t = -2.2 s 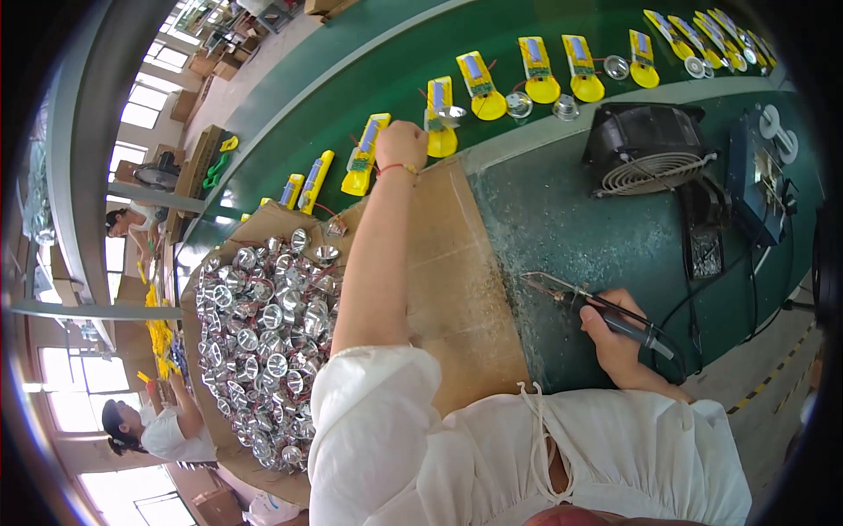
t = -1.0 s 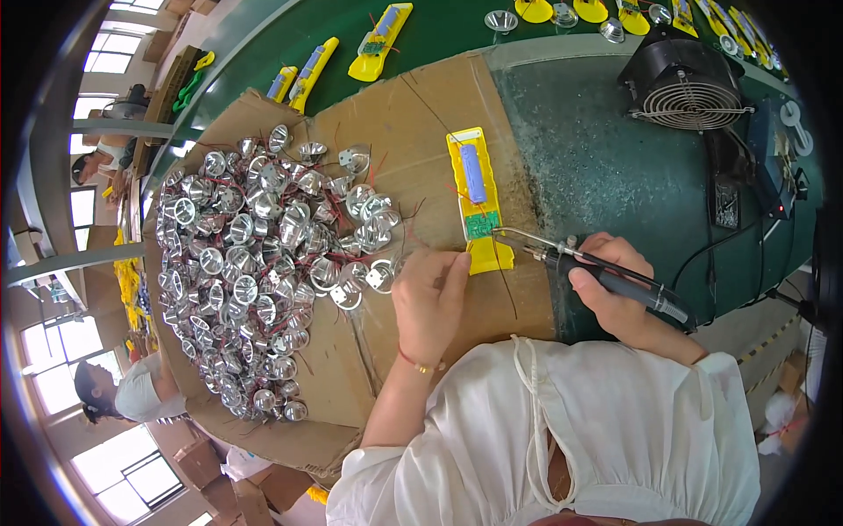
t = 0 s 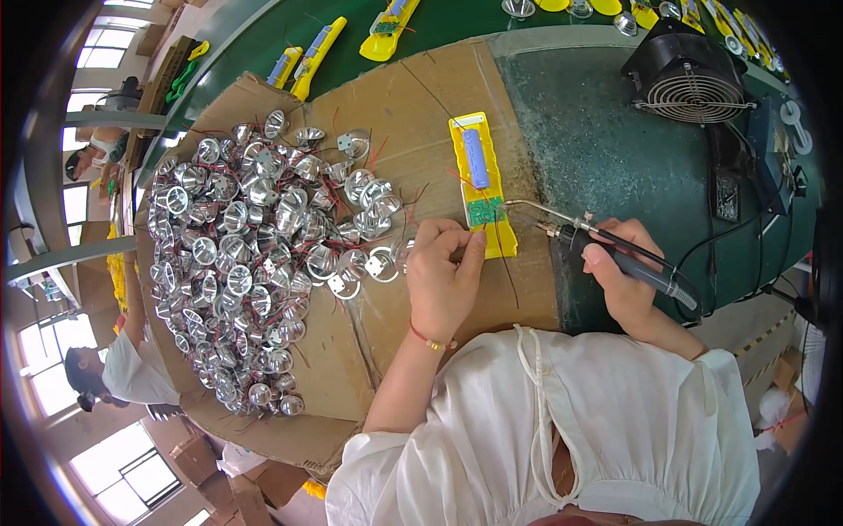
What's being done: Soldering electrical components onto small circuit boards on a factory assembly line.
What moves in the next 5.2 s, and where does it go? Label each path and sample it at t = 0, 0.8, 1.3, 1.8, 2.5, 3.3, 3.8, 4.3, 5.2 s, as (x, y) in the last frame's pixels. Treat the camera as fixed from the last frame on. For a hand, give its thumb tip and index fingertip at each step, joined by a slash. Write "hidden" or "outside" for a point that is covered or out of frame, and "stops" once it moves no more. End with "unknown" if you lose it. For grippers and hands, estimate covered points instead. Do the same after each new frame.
soldering iron with gray grip: (622, 260) (613, 256) (614, 252) (640, 241) (642, 229) (644, 248) (615, 255) (601, 246) (620, 246)
yellow housing with battery and circuit board: (482, 184) (482, 184) (482, 184) (482, 182) outside stops
yellow housing with battery and circuit board: (390, 26) (390, 26) (390, 26) (390, 26) (467, 89) (478, 177) stops
silver reflector cup with wires: hidden hidden hidden (495, 274) (538, 33) stops
left hand: (479, 235)/(473, 239) (475, 226)/(468, 234) (472, 224)/(466, 235) (472, 225)/(465, 232) (472, 138)/(442, 101) (421, 190)/(414, 186) (463, 225)/(457, 225) (466, 215)/(461, 216) (368, 200)/(357, 202)
right hand: (585, 248)/(595, 238) (570, 244)/(579, 237) (579, 239)/(588, 234) (614, 224)/(621, 222) (615, 213)/(622, 212) (615, 227)/(622, 223) (576, 240)/(586, 233) (560, 230)/(568, 224) (579, 228)/(589, 224)

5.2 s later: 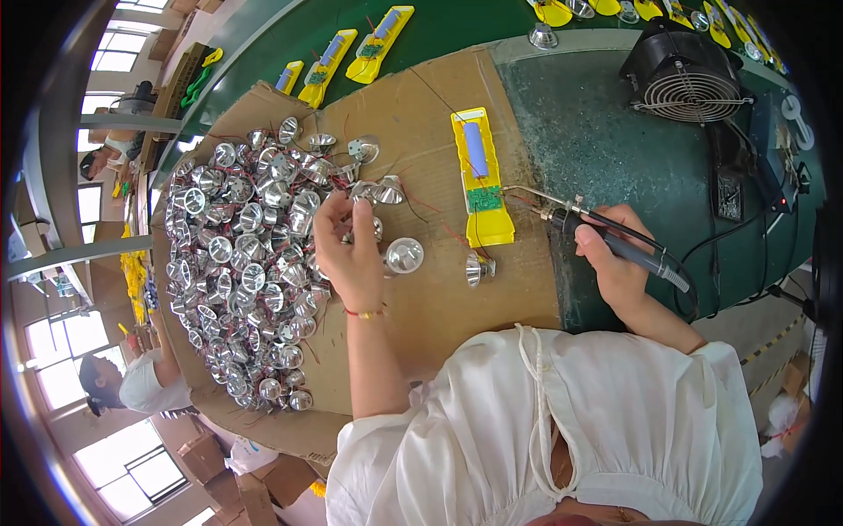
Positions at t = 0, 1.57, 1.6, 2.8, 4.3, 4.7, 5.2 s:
soldering iron with gray grip: (619, 245) (602, 249) (605, 248) (633, 228) (607, 272) (609, 269) (622, 268)
yellow housing with battery and circuit board: (379, 43) (379, 43) (379, 43) (414, 34) (479, 197) stops
left hand: (377, 202)/(367, 204) (451, 228)/(442, 227) (457, 225)/(447, 215) (417, 63)/(398, 32) (465, 245)/(459, 247) (468, 239)/(461, 244) (425, 255)/(416, 262)
right hand: (579, 228)/(589, 224) (567, 238)/(571, 231) (571, 236)/(574, 230) (607, 212)/(614, 213) (566, 264)/(578, 257) (569, 255)/(580, 252) (583, 255)/(593, 246)

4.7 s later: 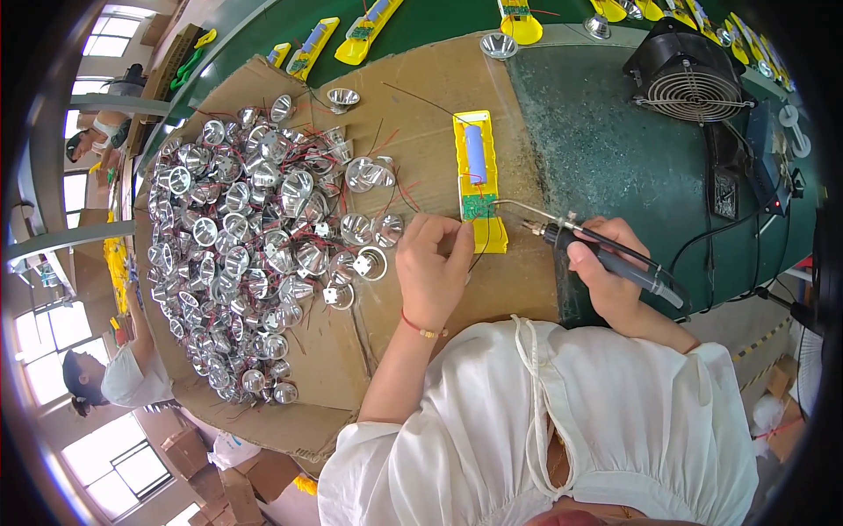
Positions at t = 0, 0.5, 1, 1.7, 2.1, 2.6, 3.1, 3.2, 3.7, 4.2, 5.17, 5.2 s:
soldering iron with gray grip: (611, 259) (623, 258) (617, 262) (597, 253) (613, 252) (641, 240) (626, 231) (633, 232) (634, 232) (614, 246) (593, 231) (590, 230)
yellow housing with battery and circuit board: (479, 181) (479, 181) (479, 181) (479, 181) (479, 181) (491, 105) outside stops
yellow housing with battery and circuit board: (369, 26) (369, 26) (369, 26) (369, 26) (369, 26) (369, 26) (408, 15) (428, 53) (462, 160) stops
silver reflector cup with wires: (459, 276) (454, 273) (453, 273) (467, 276) (466, 275) (487, 202) (479, 7) stops
left hand: (466, 226)/(458, 231) (421, 241)/(411, 248) (441, 234)/(434, 233) (466, 223)/(458, 229) (465, 222)/(457, 229) (463, 152)/(457, 159) (404, 53)/(387, 23) (429, 91)/(404, 57) (404, 185)/(394, 173) (438, 208)/(433, 209) (454, 198)/(446, 203) (453, 198)/(446, 203)
right hand: (571, 244)/(582, 241) (584, 245)/(594, 236) (580, 248)/(591, 243) (556, 239)/(566, 235) (575, 236)/(585, 229) (605, 218)/(613, 218) (595, 215)/(603, 215) (601, 213)/(608, 214) (604, 212)/(610, 211) (573, 227)/(583, 223) (546, 216)/(557, 209) (545, 215)/(555, 208)

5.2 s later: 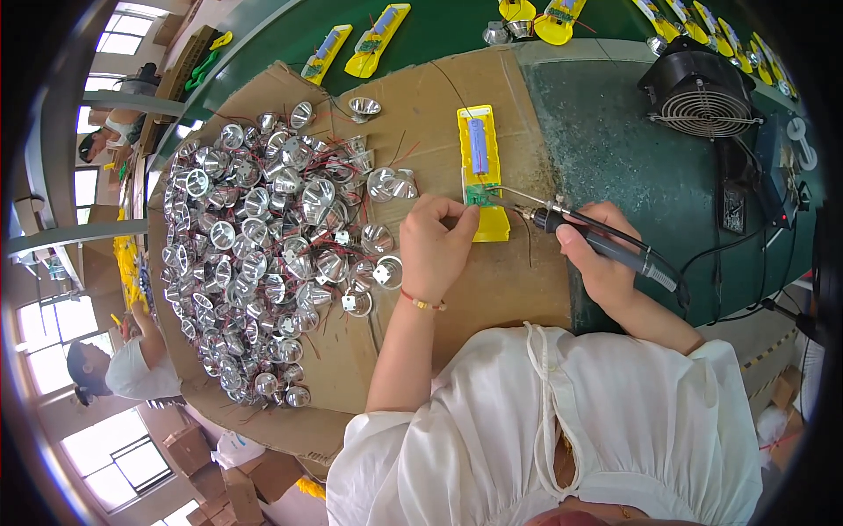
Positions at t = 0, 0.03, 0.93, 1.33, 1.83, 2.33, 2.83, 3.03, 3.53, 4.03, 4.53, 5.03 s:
soldering iron with gray grip: (606, 245) (603, 244) (602, 241) (619, 239) (647, 232) (635, 227) (652, 234) (648, 238) (660, 260) (618, 274) (611, 272) (636, 278)
yellow housing with battery and circuit board: (482, 174) (482, 174) (482, 174) (482, 174) (493, 163) outside stops
yellow housing with battery and circuit board: (377, 39) (377, 39) (377, 39) (377, 39) (377, 39) (404, 25) (500, 201) stops
silver reflector cup with wires: hidden hidden (449, 267) (446, 267) (495, 268) (499, 33) stops
left hand: (473, 210)/(465, 214) (472, 209)/(464, 214) (473, 209)/(466, 217) (468, 207)/(461, 218) (477, 198)/(473, 205) (412, 47)/(391, 23) (445, 206)/(404, 186) (383, 216)/(370, 211) (438, 224)/(436, 218) (482, 241)/(476, 244) stops
right hand: (562, 230)/(572, 223) (561, 228)/(571, 222) (557, 222)/(566, 223) (575, 218)/(584, 215) (626, 215)/(628, 216) (613, 211)/(618, 212) (622, 215)/(626, 214) (614, 216)/(618, 215) (627, 243)/(632, 238) (578, 261)/(589, 258) (572, 259)/(582, 255) (599, 258)/(608, 254)

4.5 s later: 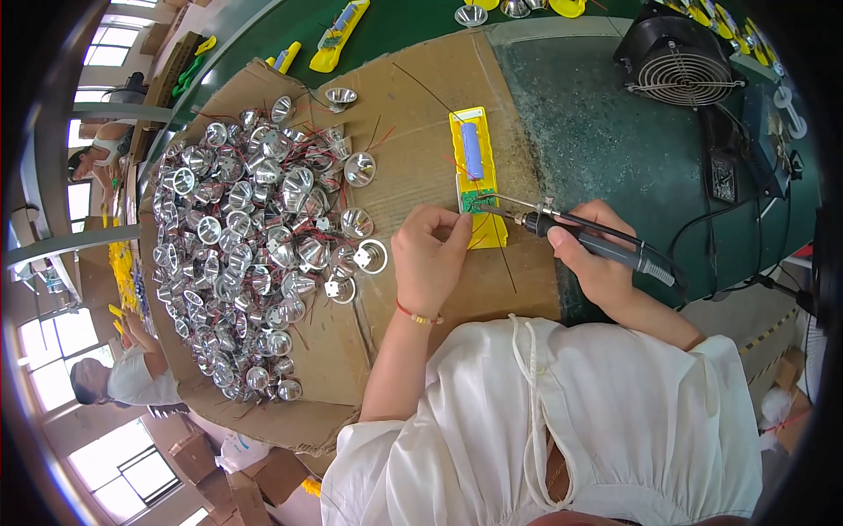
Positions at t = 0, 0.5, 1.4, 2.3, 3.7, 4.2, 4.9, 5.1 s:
soldering iron with gray grip: (595, 243) (622, 248) (609, 253) (633, 230) (642, 188) stops
yellow housing with battery and circuit board: (477, 178) (477, 178) (477, 178) (474, 179) (465, 6) stops
left hand: (464, 218)/(458, 224) (467, 221)/(459, 227) (474, 219)/(467, 219) (467, 217)/(460, 218) (144, 187)/(160, 131) (415, 224)/(442, 234) (421, 220)/(433, 225) (420, 221)/(432, 225)
right hand: (553, 232)/(564, 227) (582, 229)/(591, 225) (568, 238)/(577, 233) (602, 211)/(610, 207) (622, 165)/(619, 171) (626, 169)/(621, 174) stops

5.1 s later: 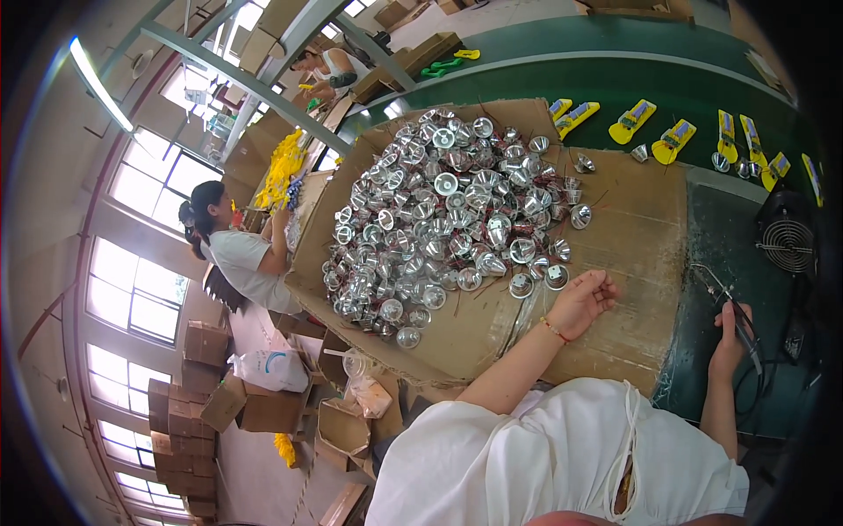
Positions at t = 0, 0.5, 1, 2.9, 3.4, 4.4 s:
soldering iron with gray grip: (739, 322) (739, 316) (734, 316) hidden (723, 344) (734, 310)
left hand: (597, 272)/(603, 280) (600, 264)/(605, 271) (597, 270)/(603, 275) (765, 262)/(792, 258) (627, 120)/(620, 124) (596, 305)/(588, 298)
right hand: (729, 303)/(725, 309) (729, 296)/(724, 303) (725, 295)/(721, 307) (706, 335)/(708, 340) (707, 327)/(715, 328) (726, 288)/(727, 290)

